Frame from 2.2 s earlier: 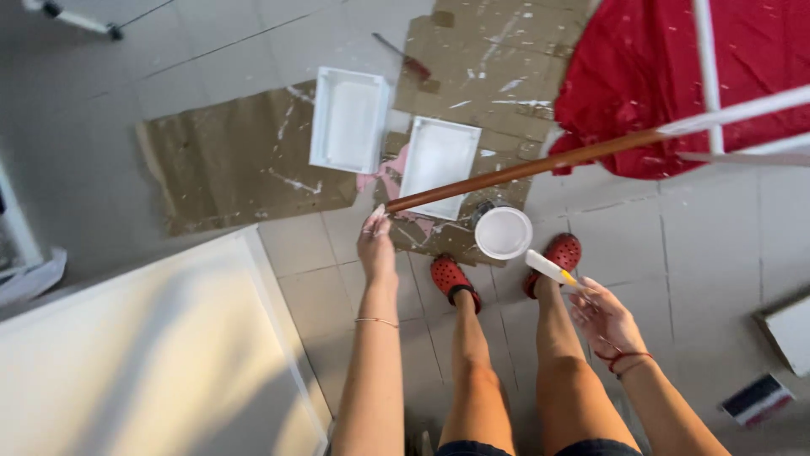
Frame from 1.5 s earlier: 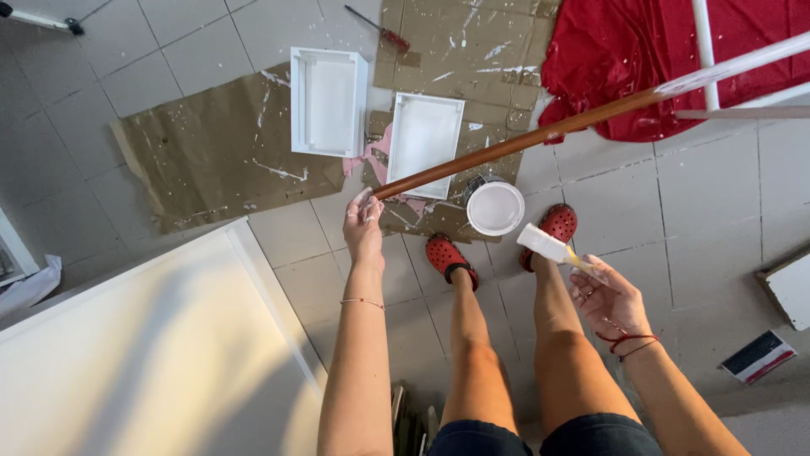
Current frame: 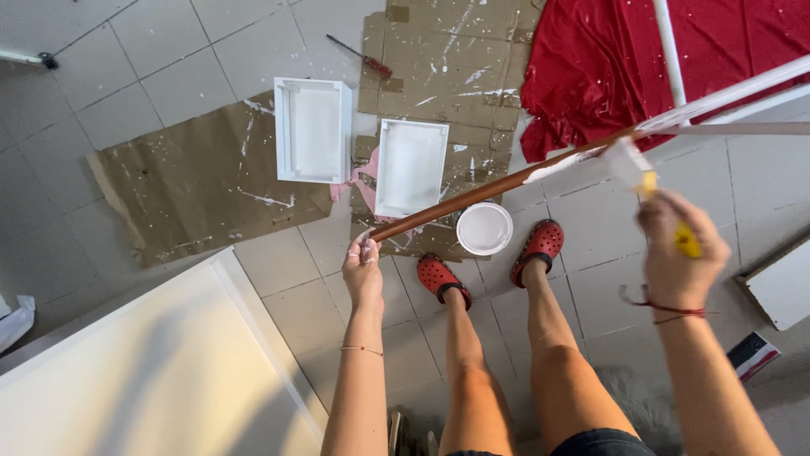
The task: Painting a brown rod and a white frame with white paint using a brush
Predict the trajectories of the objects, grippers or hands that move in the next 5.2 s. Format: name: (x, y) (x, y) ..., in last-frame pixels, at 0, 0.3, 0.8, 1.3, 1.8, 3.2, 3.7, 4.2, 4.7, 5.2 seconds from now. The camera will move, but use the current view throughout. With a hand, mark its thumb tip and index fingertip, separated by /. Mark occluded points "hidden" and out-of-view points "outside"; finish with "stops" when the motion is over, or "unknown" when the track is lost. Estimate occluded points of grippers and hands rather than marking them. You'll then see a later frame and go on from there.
paintbrush with yellow handle: (648, 185) (486, 232) (707, 159) (533, 217) (677, 157) (460, 237) (443, 241) (408, 252) (596, 183) (363, 264)
long brown rod, partly white: (592, 148) (600, 147) (604, 149) (624, 139) (620, 143) (540, 178) (535, 178) (532, 182) (551, 178) (548, 177)
left hand: (368, 241)/(371, 233) (368, 243)/(368, 234) (370, 245)/(371, 234) (372, 243)/(371, 232) (373, 244)/(372, 233) (366, 267)/(373, 237) stops
right hand: (653, 209)/(650, 198) (496, 254)/(494, 241) (701, 181)/(704, 173) (548, 235)/(545, 221) (678, 174)/(673, 175) (459, 255)/(455, 245) (445, 263)/(438, 251) (413, 268)/(408, 261) (603, 195)/(600, 187) (375, 277)/(367, 272)

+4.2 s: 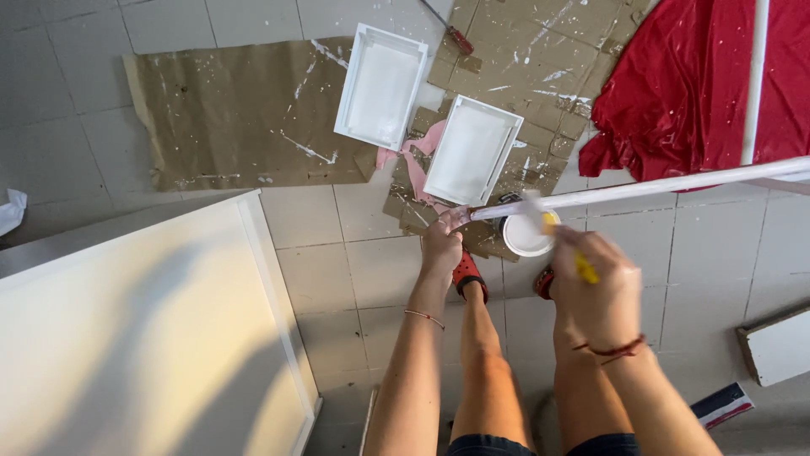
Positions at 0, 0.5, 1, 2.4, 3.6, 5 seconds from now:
paintbrush with yellow handle: (554, 227) (744, 203) (500, 229) (685, 195) outside (685, 197)
long brown rod, partly white: (635, 190) (660, 189) (657, 188) (693, 191) (776, 178) (782, 173)
left hand: (459, 235)/(470, 212) (459, 243)/(472, 209) (459, 238)/(470, 213) (460, 244)/(473, 213) (486, 230)/(472, 216) (474, 243)/(465, 218)
right hand: (556, 244)/(551, 237) (751, 216)/(746, 208) (510, 246)/(503, 238) (706, 192)/(690, 201) outside (711, 201)/(707, 191)

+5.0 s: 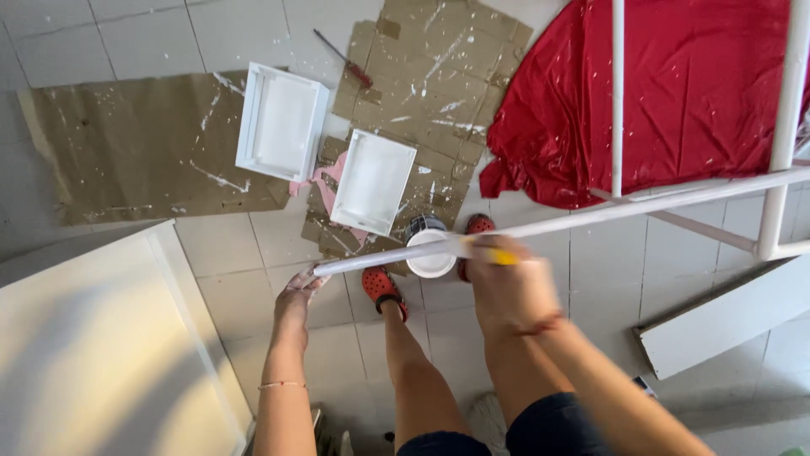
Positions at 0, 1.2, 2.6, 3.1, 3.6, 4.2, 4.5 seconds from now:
paintbrush with yellow handle: (473, 251) (586, 282) (377, 315) (487, 285) (343, 305) (323, 310) (466, 294)
long brown rod, partly white: (567, 222) (511, 239) (490, 233) (495, 223) (495, 227) (490, 234) (575, 226)
left hand: (318, 290)/(314, 265) (315, 285)/(313, 261) (313, 271)/(322, 261) (287, 245)/(315, 268) (305, 269)/(319, 260) (302, 276)/(314, 264) (308, 287)/(314, 269)
right hand: (494, 253)/(488, 245) (577, 289)/(579, 281) (387, 336)/(381, 324) (485, 304)/(484, 291) (351, 323)/(348, 312) (335, 325)/(333, 317) (469, 315)/(468, 300)

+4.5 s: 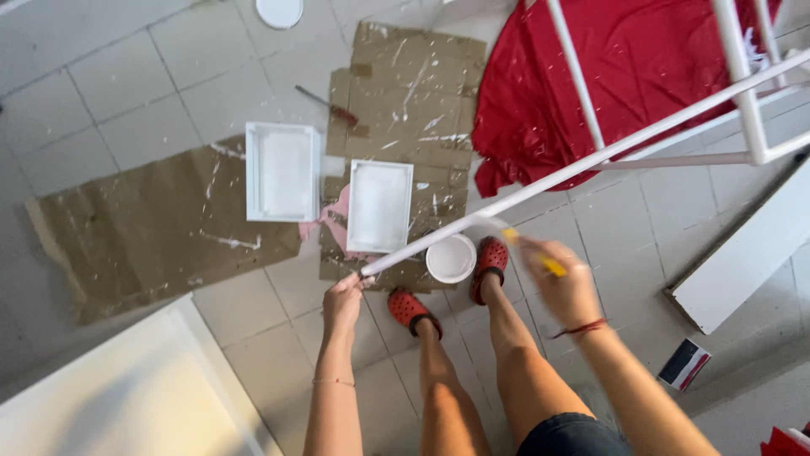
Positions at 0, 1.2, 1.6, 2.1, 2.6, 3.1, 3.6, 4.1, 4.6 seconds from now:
paintbrush with yellow handle: (516, 239) (763, 112) outside (723, 116) (725, 171) (752, 98) (728, 79) (702, 82) (675, 86)
long brown rod, partly white: (592, 161) (676, 118) (646, 140) (651, 139) (705, 112) (671, 136) (657, 143) (651, 148) (642, 151)
left hand: (360, 289)/(359, 273) (331, 304)/(325, 309) (309, 310)/(311, 314) (301, 319)/(308, 320) (365, 303)/(354, 281) (383, 308)/(367, 279) (381, 310)/(365, 282) (385, 307)/(368, 281) (388, 307)/(370, 283)
right hand: (525, 259)/(520, 244) (775, 123)/(763, 115) outside (729, 120)/(722, 116) (737, 179)/(724, 173) (732, 100)/(738, 100) (710, 82)/(730, 93) (696, 83)/(709, 102) (676, 98)/(695, 105)

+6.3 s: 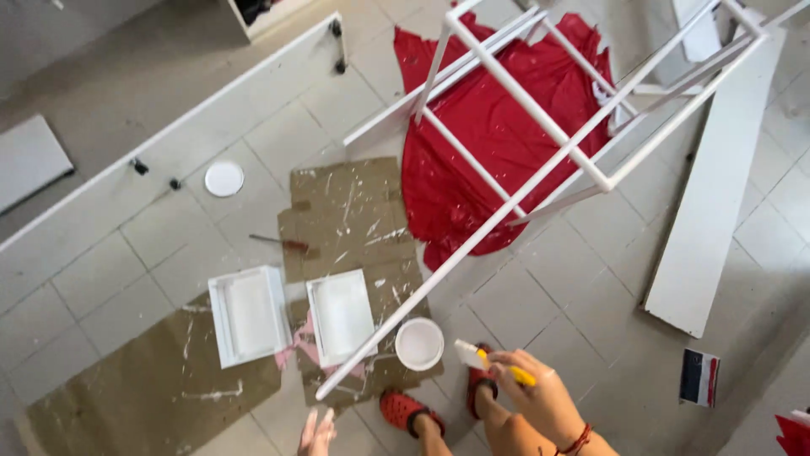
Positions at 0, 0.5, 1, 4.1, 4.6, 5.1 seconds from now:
paintbrush with yellow handle: (491, 361) (532, 359) (510, 372) hidden hidden outside
open can of white paint: (419, 343) (419, 343) (419, 343) outside outside outside
left hand: (329, 426)/(315, 411) (398, 452)/(392, 445) (404, 374)/(402, 371) outside outside outside
right hand: (496, 369)/(488, 364) (541, 363)/(532, 361) (516, 363)/(508, 363) unknown

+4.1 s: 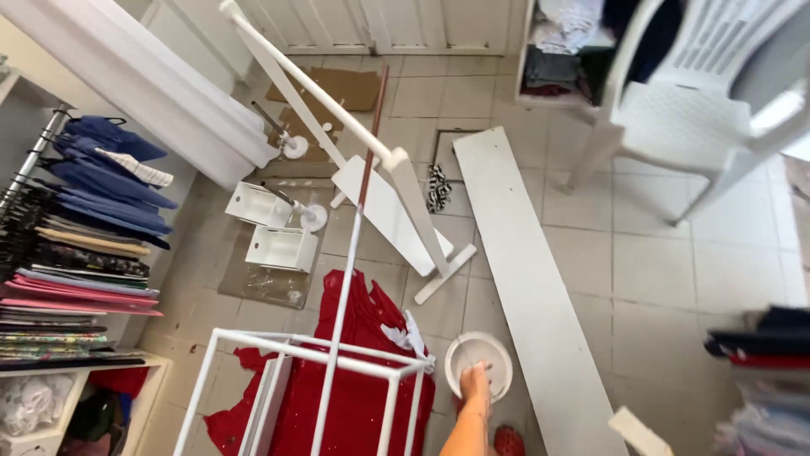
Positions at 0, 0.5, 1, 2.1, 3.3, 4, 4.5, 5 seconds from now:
paintbrush with yellow handle: hidden hidden (668, 112) (486, 78) (429, 124) (439, 115) (444, 116) (461, 121)
open can of white paint: (478, 366) (476, 213) (461, 136) (424, 122) (430, 142) stops
left hand: (486, 363)/(488, 368) (483, 200)/(486, 208) (453, 127)/(463, 133) (433, 118)/(429, 121) (434, 160)/(425, 168) (430, 165)/(423, 173) (429, 166)/(425, 168) (429, 147)/(423, 152)

